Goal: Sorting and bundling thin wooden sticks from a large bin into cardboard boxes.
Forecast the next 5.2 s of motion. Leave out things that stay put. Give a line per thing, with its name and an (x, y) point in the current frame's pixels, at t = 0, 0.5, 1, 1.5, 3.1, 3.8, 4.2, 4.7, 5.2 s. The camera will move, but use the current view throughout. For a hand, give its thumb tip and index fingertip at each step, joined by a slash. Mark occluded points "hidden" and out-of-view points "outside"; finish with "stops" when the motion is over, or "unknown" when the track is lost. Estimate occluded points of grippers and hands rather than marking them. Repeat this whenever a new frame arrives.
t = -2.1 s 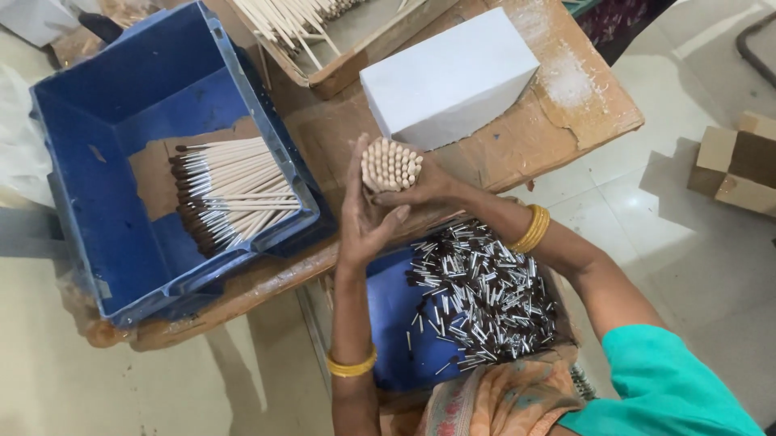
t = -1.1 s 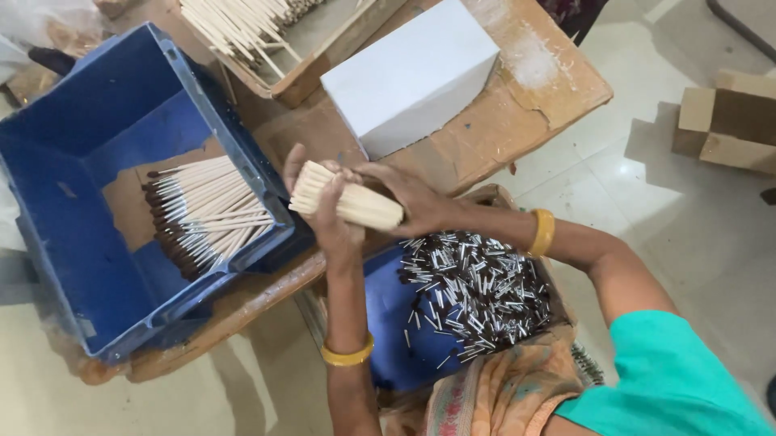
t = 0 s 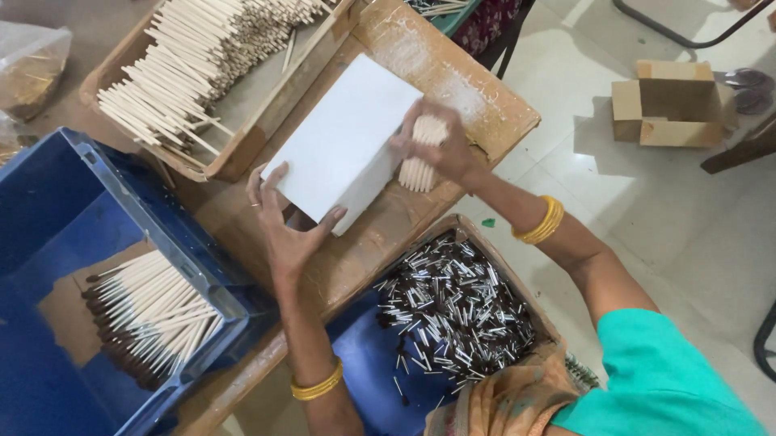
bundle of wooden sticks: (423, 153) (454, 128) (384, 104) (357, 115) (428, 12) (490, 192) (409, 345) (419, 366) (378, 375)
white cardboard box: (344, 143) (350, 122) (184, 130) (177, 129) (360, 130) (343, 201) stops
left hand: (345, 215)/(285, 169) (352, 200)/(284, 165) (198, 228)/(217, 193) (196, 231)/(210, 197) (362, 198)/(321, 152) (453, 277)/(457, 265) (414, 354)/(426, 334) (437, 369)/(432, 360) (402, 369)/(391, 359)
right hand: (393, 146)/(408, 144) (434, 103)/(447, 102) (358, 85)/(370, 83) (322, 118)/(338, 108) outside (510, 165)/(509, 156) (452, 288)/(428, 296) (474, 290)/(437, 283) (426, 323)/(410, 336)

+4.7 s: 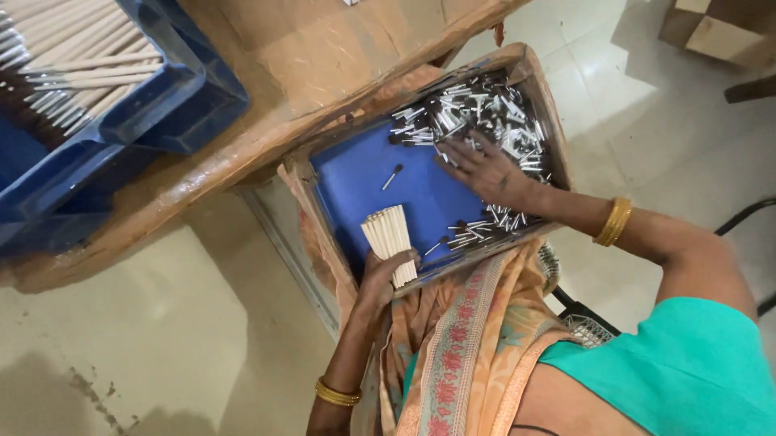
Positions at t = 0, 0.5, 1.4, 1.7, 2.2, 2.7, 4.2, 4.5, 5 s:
bundle of wooden sticks: (390, 245) (346, 239) (366, 238) (373, 243) (378, 239) (404, 247) (361, 244) (349, 245) (370, 242)
brush head with metal ferrule: hidden hidden (409, 178) (417, 190) (419, 190) (405, 205) (310, 194) stops
brush head with metal ferrule: hidden hidden hidden hidden hidden hidden (344, 181) (360, 191) (329, 224)
left hand: (408, 252)/(405, 243) (372, 238)/(364, 228) (393, 244)/(390, 229) (400, 253)/(398, 235) (409, 249)/(400, 238) (403, 256)/(389, 234) (387, 251)/(373, 242) (377, 246)/(369, 236) (391, 245)/(379, 231)
right hand: (472, 183)/(435, 164) (410, 201)/(390, 210) (413, 167)/(408, 170) (420, 175)/(417, 181) (419, 187)/(415, 189) (408, 192)/(413, 189) (369, 176)/(362, 168) (377, 179)/(374, 177) (393, 192)/(390, 189)

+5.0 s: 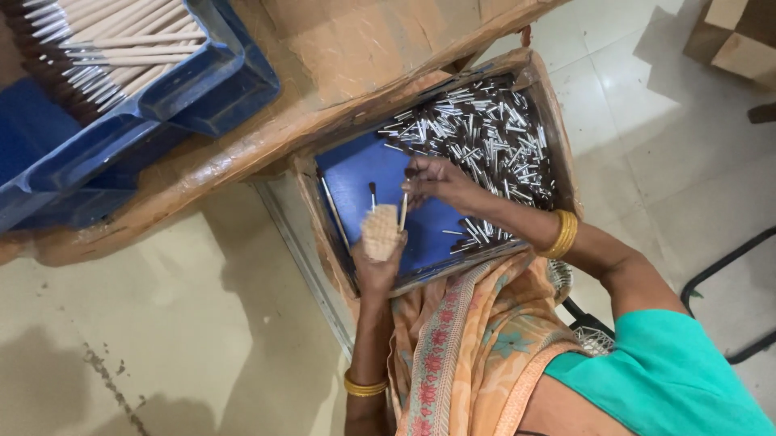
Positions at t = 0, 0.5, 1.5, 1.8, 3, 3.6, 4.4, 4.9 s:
bundle of wooden sticks: (381, 234) (367, 238) (377, 240) (359, 237) (369, 240) (357, 238) (394, 241) (364, 242)
brush head with metal ferrule: hidden hidden hidden hidden hidden (401, 177) (398, 195) (381, 188)
left hand: (401, 237)/(391, 223) (396, 244)/(386, 239) (396, 249)/(383, 238) (390, 237)/(380, 227) (393, 247)/(385, 244) (385, 236)/(382, 227) (399, 244)/(388, 229) (393, 241)/(384, 231)
right hand: (406, 185)/(403, 182) (404, 163)/(391, 147) (413, 151)/(406, 132) (405, 147)/(409, 141) (422, 177)/(395, 177) (404, 169)/(400, 171) (402, 177)/(394, 180) (383, 162)/(382, 156)

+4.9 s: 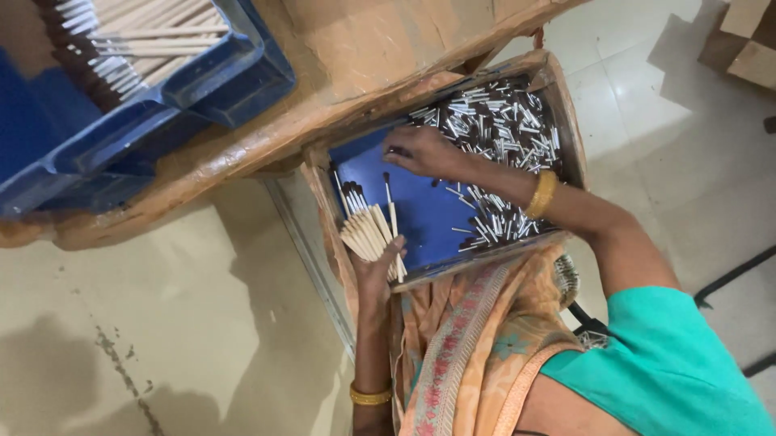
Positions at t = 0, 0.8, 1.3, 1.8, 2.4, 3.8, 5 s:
bundle of wooden sticks: (370, 239) (394, 234) (366, 236) (375, 229) (370, 245) (356, 241) (379, 248)
brush head with metal ferrule: (393, 150) (402, 187) (397, 188) (397, 188) hidden hidden hidden
brush head with metal ferrule: hidden hidden (395, 137) (411, 183) (411, 195) hidden hidden
left hand: (399, 238)/(390, 228) (402, 236)/(391, 222) (396, 236)/(389, 226) (403, 227)/(395, 222) (395, 246)/(385, 241) (385, 235)/(379, 227) (402, 256)/(393, 247)
right hand: (389, 159)/(389, 152) (403, 167)/(404, 166) (402, 142)/(404, 136) (406, 182)/(407, 185) (389, 139)/(377, 128) (391, 159)/(387, 162) (422, 152)/(404, 135)

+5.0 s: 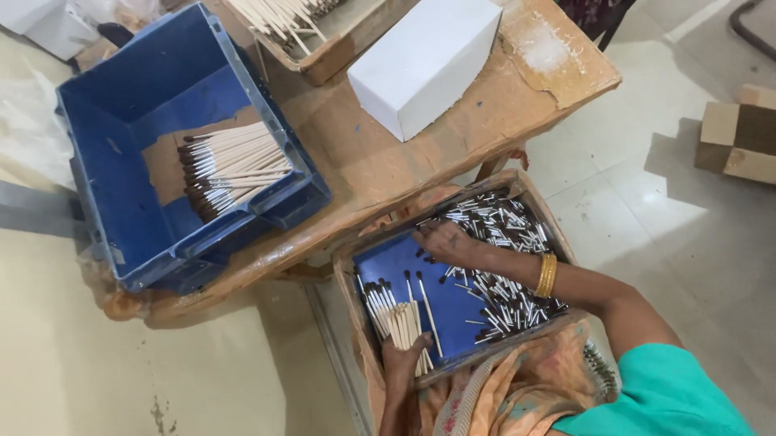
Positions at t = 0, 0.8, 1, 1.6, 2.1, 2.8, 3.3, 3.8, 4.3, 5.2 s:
bundle of wooden sticks: (406, 329) (400, 315) (403, 313) (399, 306) (394, 316) (404, 306) (391, 308) (417, 307) (395, 315) (396, 314)
brush head with metal ferrule: hidden (427, 263) (428, 267) (426, 270) (412, 271) hidden hidden hidden hidden hidden
brush head with metal ferrule: hidden hidden hidden hidden hidden hidden (419, 244) (428, 265) (417, 277) hidden
left hand: (427, 335)/(419, 328) (421, 309)/(418, 304) (426, 309)/(421, 301) (423, 302)/(416, 299) (420, 313)/(412, 310) (421, 311)/(411, 306) (412, 301)/(411, 294) (425, 307)/(418, 298) (417, 312)/(405, 303) (418, 308)/(410, 299)
right hand: (436, 243)/(419, 231) (431, 251)/(427, 256) (434, 252)/(428, 257) (426, 262)/(426, 266) (638, 328)/(621, 339) (438, 233)/(425, 230) (420, 241)/(420, 239) (424, 265)/(428, 268) (413, 244)/(411, 239) (415, 266)/(412, 269)

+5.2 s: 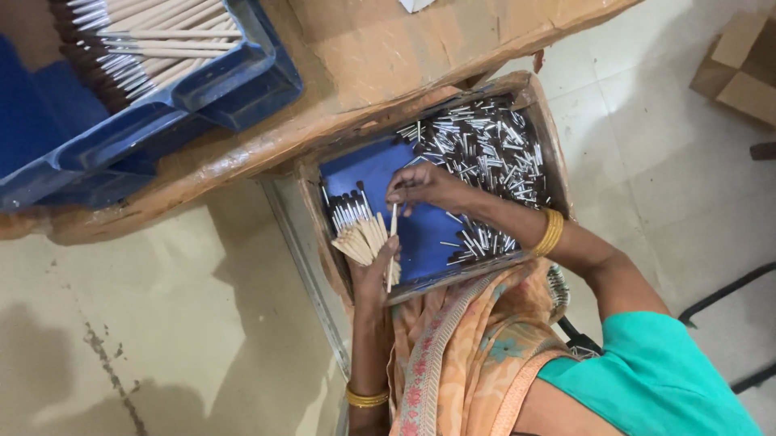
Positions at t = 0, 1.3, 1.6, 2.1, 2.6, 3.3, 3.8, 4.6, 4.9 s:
bundle of wooden sticks: (365, 246) (363, 244) (368, 241) (371, 250) (376, 241) (371, 247) (364, 250) (384, 245) (357, 245)
left hand: (392, 242)/(383, 230) (391, 241)/(381, 232) (393, 235)/(394, 231) (392, 251)/(385, 245) (398, 233)/(392, 222) (392, 244)/(384, 239) (384, 247)/(371, 239) (390, 246)/(384, 238) (380, 244)/(375, 242)
right hand: (394, 195)/(389, 197) (407, 159)/(405, 152) (411, 179)/(409, 183) (411, 182)/(403, 163) (407, 176)/(404, 179) (421, 156)/(410, 142) (407, 143)/(394, 131) (401, 182)/(397, 180) (396, 151)/(390, 143)

